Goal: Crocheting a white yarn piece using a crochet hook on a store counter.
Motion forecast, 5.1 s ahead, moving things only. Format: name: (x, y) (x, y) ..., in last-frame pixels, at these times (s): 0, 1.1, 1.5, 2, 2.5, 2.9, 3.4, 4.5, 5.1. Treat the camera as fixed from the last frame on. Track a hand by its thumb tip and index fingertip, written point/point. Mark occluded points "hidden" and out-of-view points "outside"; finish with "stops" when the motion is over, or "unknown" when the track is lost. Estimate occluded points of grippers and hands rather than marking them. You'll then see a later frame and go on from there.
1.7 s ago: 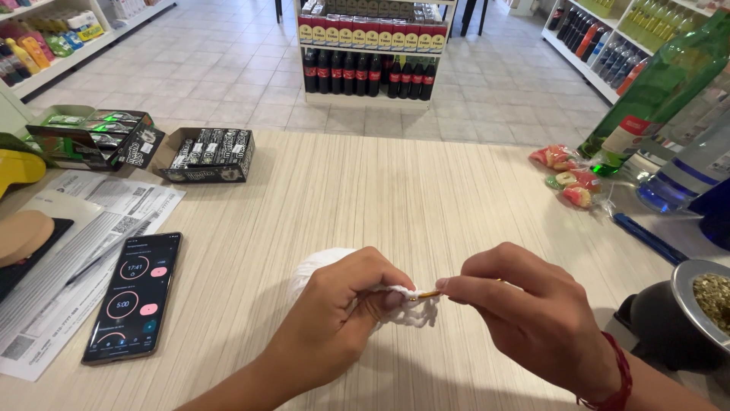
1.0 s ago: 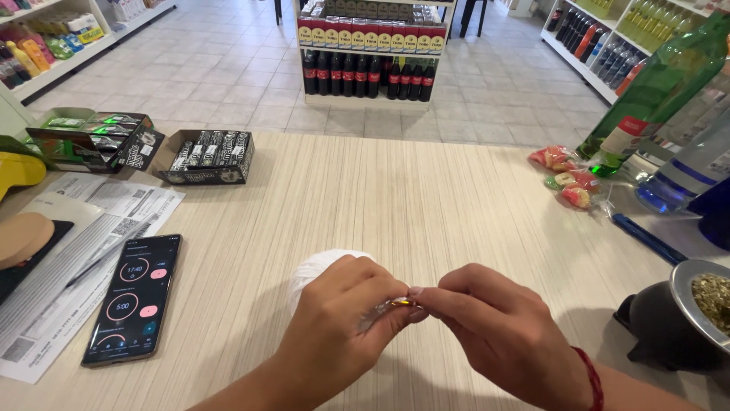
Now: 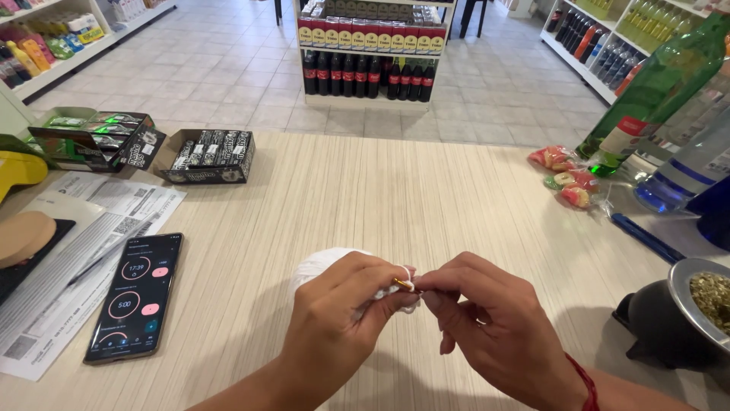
gold crochet hook: (413, 288) (428, 288) (430, 285) (426, 289) (427, 285) (429, 284) (438, 279) (435, 282) (431, 290)
white crocheted piece: (399, 299) (412, 283) (379, 293) (385, 288) (389, 282) (392, 281) (396, 276) (402, 291) (399, 306)
left hand: (409, 290)/(408, 280) (424, 298)/(406, 262) (409, 300)/(416, 267) (390, 289)/(408, 268) (386, 288)/(399, 263) (393, 291)/(394, 249) (390, 297)/(392, 243) (392, 292)/(395, 247) (397, 294)/(396, 271)
right hand: (430, 296)/(414, 289) (438, 294)/(416, 286) (438, 293)/(418, 286) (435, 297)/(418, 289) (439, 292)/(418, 284) (441, 292)/(420, 283) (448, 285)/(428, 278) (446, 292)/(422, 273) (445, 296)/(434, 279)

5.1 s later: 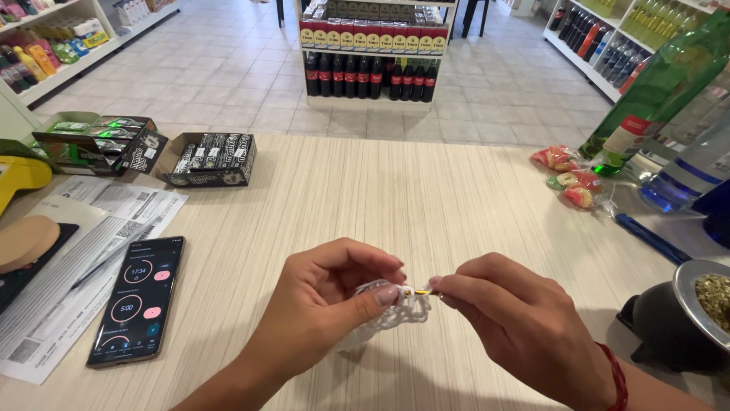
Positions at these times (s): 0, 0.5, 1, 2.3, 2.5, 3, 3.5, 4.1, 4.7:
gold crochet hook: (431, 292) (434, 289) (419, 299) (418, 300) (434, 292) (456, 278) (471, 268) (487, 271) (480, 272)
white crocheted piece: (399, 308) (398, 304) (401, 322) (413, 320) (418, 316) (433, 309) (445, 311) (460, 315) (461, 315)
left hand: (397, 296)/(396, 273) (390, 288)/(396, 272) (387, 292)/(403, 278) (414, 316)/(393, 282) (426, 337)/(403, 274) (419, 363)/(421, 295) (416, 360)/(444, 312) (371, 247)/(375, 236) (431, 243)/(423, 245)
right hand: (445, 298)/(435, 281) (454, 290)/(430, 273) (438, 301)/(420, 295) (436, 296)/(431, 301) (444, 292)/(439, 295) (464, 280)/(457, 282) (475, 273)/(472, 276) (494, 274)/(488, 275) (488, 276)/(483, 275)

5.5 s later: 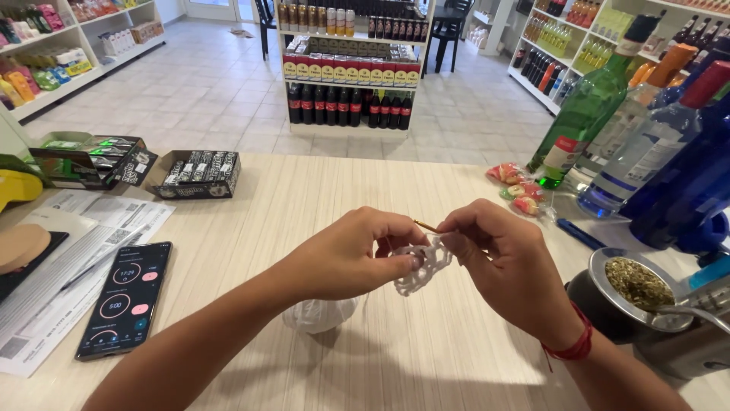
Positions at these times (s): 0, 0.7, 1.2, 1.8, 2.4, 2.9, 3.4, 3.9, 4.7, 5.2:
gold crochet hook: (439, 232) (440, 230) (428, 244) (443, 238) stops
white crocheted piece: (422, 263) (420, 253) (414, 283) (423, 276) (417, 261) (417, 262) (418, 267) (419, 270) (425, 283) (425, 271)
left hand: (417, 261)/(431, 264) (413, 247)/(427, 247) (434, 263)/(415, 251) (401, 237)/(424, 250) (423, 263)/(434, 261) (416, 261)/(424, 260) (424, 261)/(438, 261) (419, 253)/(430, 261) (424, 265)/(447, 269) (433, 293)/(433, 292)
right hand: (446, 236)/(443, 236) (446, 233)/(444, 234) (443, 250)/(439, 249) (448, 246)/(448, 243) (445, 250)/(450, 246) (450, 246)/(452, 241) (448, 245)/(453, 240) (446, 243)/(450, 239) (447, 251)/(449, 243) (444, 253)/(448, 243)

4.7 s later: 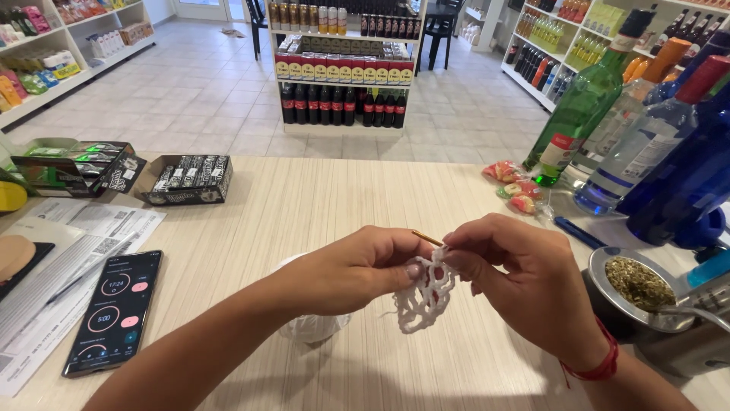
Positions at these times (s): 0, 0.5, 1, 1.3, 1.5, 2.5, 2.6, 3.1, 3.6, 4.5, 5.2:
gold crochet hook: (443, 245) (444, 248) (444, 249) (444, 248) (444, 246) (451, 254) (448, 256) (437, 247) (428, 248) hidden hidden
white crocheted piece: (424, 291) (424, 278) (424, 287) (423, 287) (424, 285) (418, 274) (415, 274) (410, 269) (408, 267) (403, 254) (428, 229)
left hand: (422, 272)/(447, 276) (432, 301)/(432, 300) (436, 311)/(430, 303) (436, 313)/(432, 302) (435, 312)/(431, 300) (420, 266)/(418, 277) (417, 265)/(414, 276) (410, 262)/(408, 262) (403, 256)/(410, 264) (405, 252)/(423, 235) (430, 242)/(434, 217)
right hand: (446, 258)/(448, 249) (443, 260)/(447, 249) (444, 257)/(447, 250) (445, 256)/(449, 249) (445, 256)/(450, 249) (448, 264)/(451, 257) (446, 266)/(449, 259) (443, 266)/(445, 246) (453, 263)/(434, 243) (434, 260)/(425, 241) (463, 241)/(451, 231)

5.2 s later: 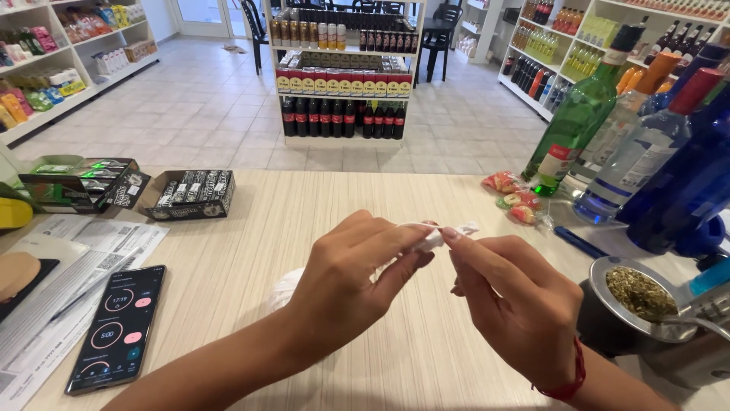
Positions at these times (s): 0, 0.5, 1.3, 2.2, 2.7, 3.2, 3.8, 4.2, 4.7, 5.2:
gold crochet hook: hidden (439, 247) hidden (418, 276) (418, 273) (437, 253) (436, 255) (438, 255) (433, 258) (444, 257)
white crocheted piece: (427, 242) (416, 263) (411, 278) (398, 281) (396, 280) (438, 263) (421, 274) (412, 276) (402, 266) (405, 271)
left hand: (429, 255)/(432, 230) (413, 258)/(418, 266) (397, 270)/(427, 269) (433, 290)/(418, 295) (430, 292)/(420, 291) (440, 255)/(436, 230) (431, 263)/(441, 246) (439, 273)/(440, 265) (434, 270)/(435, 271) (433, 272)/(424, 285)
right hand: (461, 253)/(449, 244) (455, 254)/(446, 247) (474, 259)/(428, 260) (441, 281)/(430, 271) (444, 281)/(430, 274) (456, 263)/(445, 255) (451, 266)/(441, 258) (447, 263)/(448, 259) (448, 260)/(449, 257) (459, 255)/(453, 252)

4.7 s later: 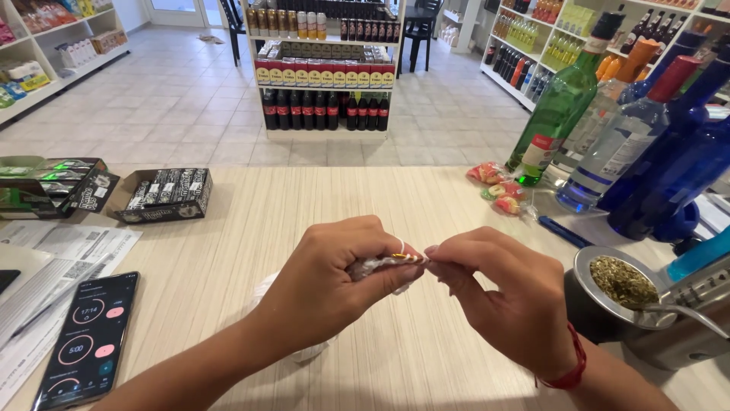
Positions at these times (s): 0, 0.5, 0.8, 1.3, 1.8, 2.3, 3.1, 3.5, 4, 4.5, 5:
gold crochet hook: (417, 258) (429, 257) (462, 249) (487, 250) (486, 254) (477, 253) (411, 259) (430, 256) (423, 261) (432, 253) (470, 258)
white crocheted piece: (386, 268) (388, 273) (388, 274) (387, 276) (375, 276) (374, 279) (380, 273) (405, 246) (385, 267) stops
left hand: (418, 271)/(419, 271) (418, 274)/(408, 287) (415, 277)/(411, 282) (414, 280)/(406, 285) (405, 293)/(400, 296) (399, 294)/(396, 299) (404, 278)/(412, 263) (393, 221)/(398, 224) (421, 272)/(418, 259) (420, 271)/(416, 269) (418, 274)/(414, 277)
right hand: (433, 260)/(434, 257) (444, 254)/(438, 252) (470, 251)/(442, 250) (457, 257)/(449, 250) (453, 263)/(442, 258) (471, 254)/(439, 263) (435, 271)/(417, 259) (435, 263)/(417, 247) (433, 268)/(430, 257) (450, 256)/(441, 249) (453, 257)/(450, 249)

